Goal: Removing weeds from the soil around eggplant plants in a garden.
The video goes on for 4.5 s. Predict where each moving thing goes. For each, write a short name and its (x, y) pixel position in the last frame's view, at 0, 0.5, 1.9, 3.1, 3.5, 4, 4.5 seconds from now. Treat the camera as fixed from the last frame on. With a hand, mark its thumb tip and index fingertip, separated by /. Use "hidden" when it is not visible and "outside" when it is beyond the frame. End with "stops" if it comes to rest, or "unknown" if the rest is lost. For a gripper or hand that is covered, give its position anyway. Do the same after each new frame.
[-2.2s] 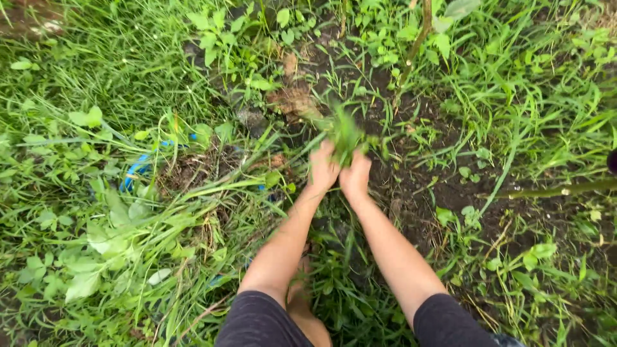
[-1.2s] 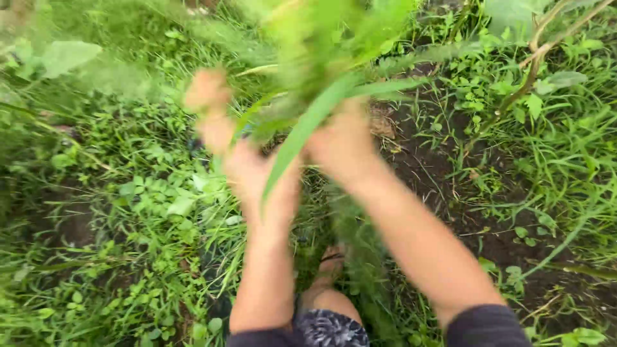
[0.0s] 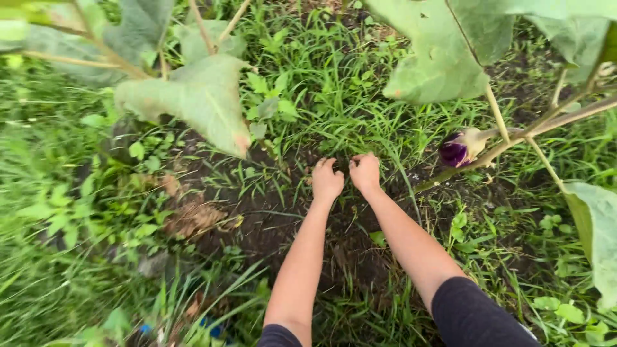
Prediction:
bunch of long grass and weeds with roots: hidden hidden hidden (344, 158) (357, 160) (357, 158) (373, 167)
left hand: (337, 170)/(331, 157) (348, 163)/(340, 147) (355, 163)/(353, 157) (361, 171)/(359, 171) (368, 174)/(366, 181) (370, 174)/(372, 186) (383, 180)/(382, 182)
right hand: (349, 161)/(351, 158) (353, 148)/(366, 132) (392, 152)/(399, 145) (414, 213)/(412, 207) (406, 171)/(441, 146) (397, 148)/(396, 141) (427, 152)/(425, 149)

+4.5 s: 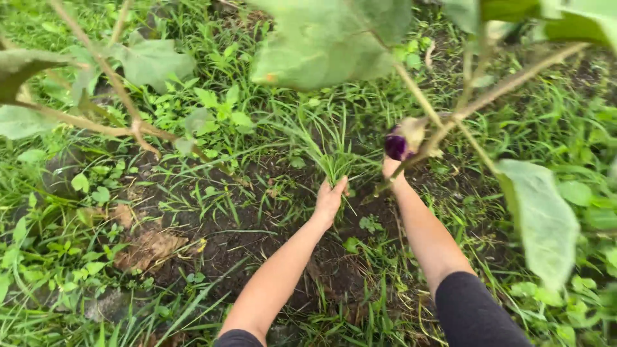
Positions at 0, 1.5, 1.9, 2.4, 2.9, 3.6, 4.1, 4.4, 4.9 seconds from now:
bunch of long grass and weeds with roots: (333, 164) (426, 176) (432, 206) (442, 210) (384, 206) (383, 231) (420, 239) stops
left hand: (343, 176)/(343, 178) (427, 200)/(422, 197) (431, 227)/(421, 225) (438, 234)/(423, 224) (397, 235)/(396, 229) (389, 248)/(382, 241) (429, 258)/(421, 251) (430, 256)/(418, 252) (432, 260)/(413, 253)
right hand: (385, 143)/(383, 141) (446, 246)/(453, 228) (482, 239)/(475, 242) (517, 250)/(504, 244) (429, 282)/(430, 261) (427, 269)/(423, 225) (505, 283)/(501, 279) (505, 291)/(506, 272) (493, 282)/(487, 275)

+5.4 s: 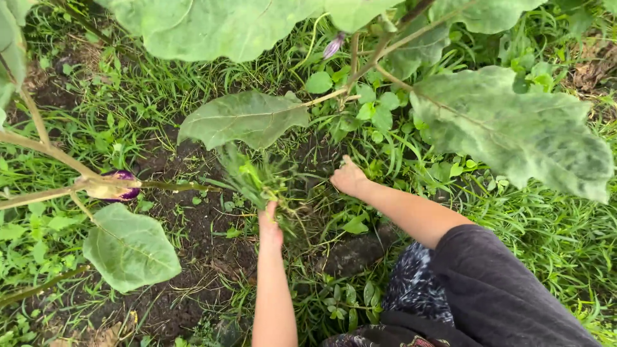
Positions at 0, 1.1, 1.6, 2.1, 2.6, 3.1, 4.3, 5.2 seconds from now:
bunch of long grass and weeds with roots: (260, 186) (268, 186) (307, 178) (302, 171) (290, 182) (228, 189) (278, 182) (273, 183)
left hand: (278, 197)/(269, 198) (285, 197)/(273, 203) (323, 200)/(316, 195) (324, 191)/(317, 184) (297, 180)/(303, 176) (263, 199)/(236, 199) (307, 194)/(291, 189) (303, 194)/(290, 189)
right hand: (343, 180)/(336, 177) (371, 195)/(348, 189) (364, 181)/(365, 179) (347, 174)/(337, 162) (324, 182)/(316, 160) (360, 159)/(357, 148) (351, 159)/(362, 164) (353, 155)/(354, 147)

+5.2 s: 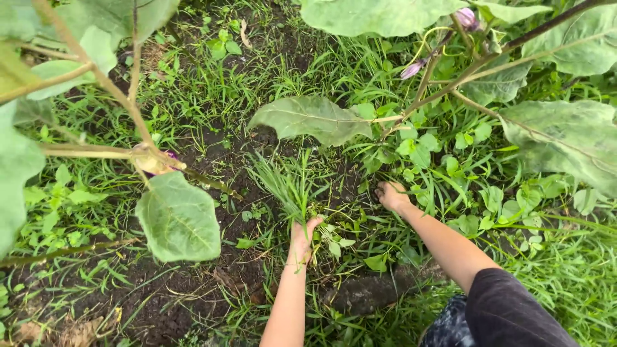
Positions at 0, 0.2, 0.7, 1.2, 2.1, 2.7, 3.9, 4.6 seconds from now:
bunch of long grass and weeds with roots: (297, 200) (300, 205) (294, 206) (256, 241) (211, 241) (234, 234) (237, 241) (240, 234)
left hand: (323, 217)/(311, 210) (326, 219)/(304, 214) (327, 223)/(307, 213) (282, 244)/(273, 237) (236, 249)/(226, 244) (262, 242)/(242, 231) (262, 242)/(252, 240) (265, 238)/(249, 238)
right hand: (377, 191)/(379, 183) (377, 190)/(380, 184) (355, 200)/(357, 198) (306, 257)/(297, 246) (274, 232)/(264, 222) (313, 199)/(308, 179) (288, 148)/(281, 145) (274, 240)/(265, 234)

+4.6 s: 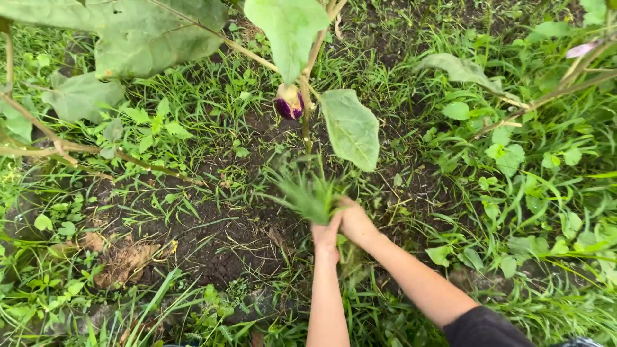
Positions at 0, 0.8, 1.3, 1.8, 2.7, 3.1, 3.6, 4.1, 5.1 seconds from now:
bunch of long grass and weeds with roots: (314, 202) (253, 210) (302, 198) (297, 203) (302, 202) (306, 202) (329, 193) (273, 205) (274, 210)
left hand: (341, 210)/(318, 209) (275, 206)/(258, 201) (324, 206)/(304, 202) (322, 201)/(306, 195) (325, 205)/(306, 201) (327, 205)/(311, 200) (353, 207)/(332, 197) (296, 202)/(280, 195) (296, 204)/(283, 201)
right hand: (342, 217)/(335, 209) (362, 172)/(358, 166) (362, 202)/(358, 194) (361, 198)/(357, 187) (402, 185)/(405, 178) (397, 187)/(403, 190) (369, 206)/(371, 202) (359, 232)/(362, 220) (343, 221)/(339, 212)

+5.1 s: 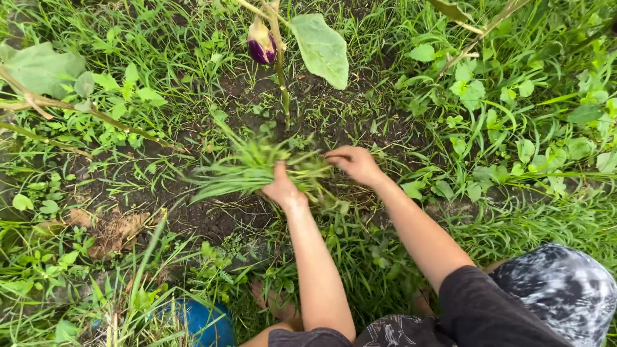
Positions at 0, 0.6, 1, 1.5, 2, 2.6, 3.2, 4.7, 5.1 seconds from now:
bunch of long grass and weeds with roots: (262, 169) (259, 161) (265, 156) (294, 114) (273, 144) (275, 140) (169, 106) (216, 148) outside
left hand: (282, 160)/(270, 160) (281, 160)/(262, 154) (291, 163)/(270, 155) (293, 124)/(273, 98) (275, 162)/(255, 145) (287, 165)/(276, 141) (202, 125)/(168, 113) (234, 166)/(195, 133) outside
right hand: (330, 171)/(325, 164) (348, 183)/(350, 182) (331, 145)/(334, 145) (317, 166)/(325, 137) (318, 177)/(311, 170) (296, 156)/(289, 139) (294, 199)/(277, 199) (249, 149)/(244, 145) (194, 195)/(181, 192)

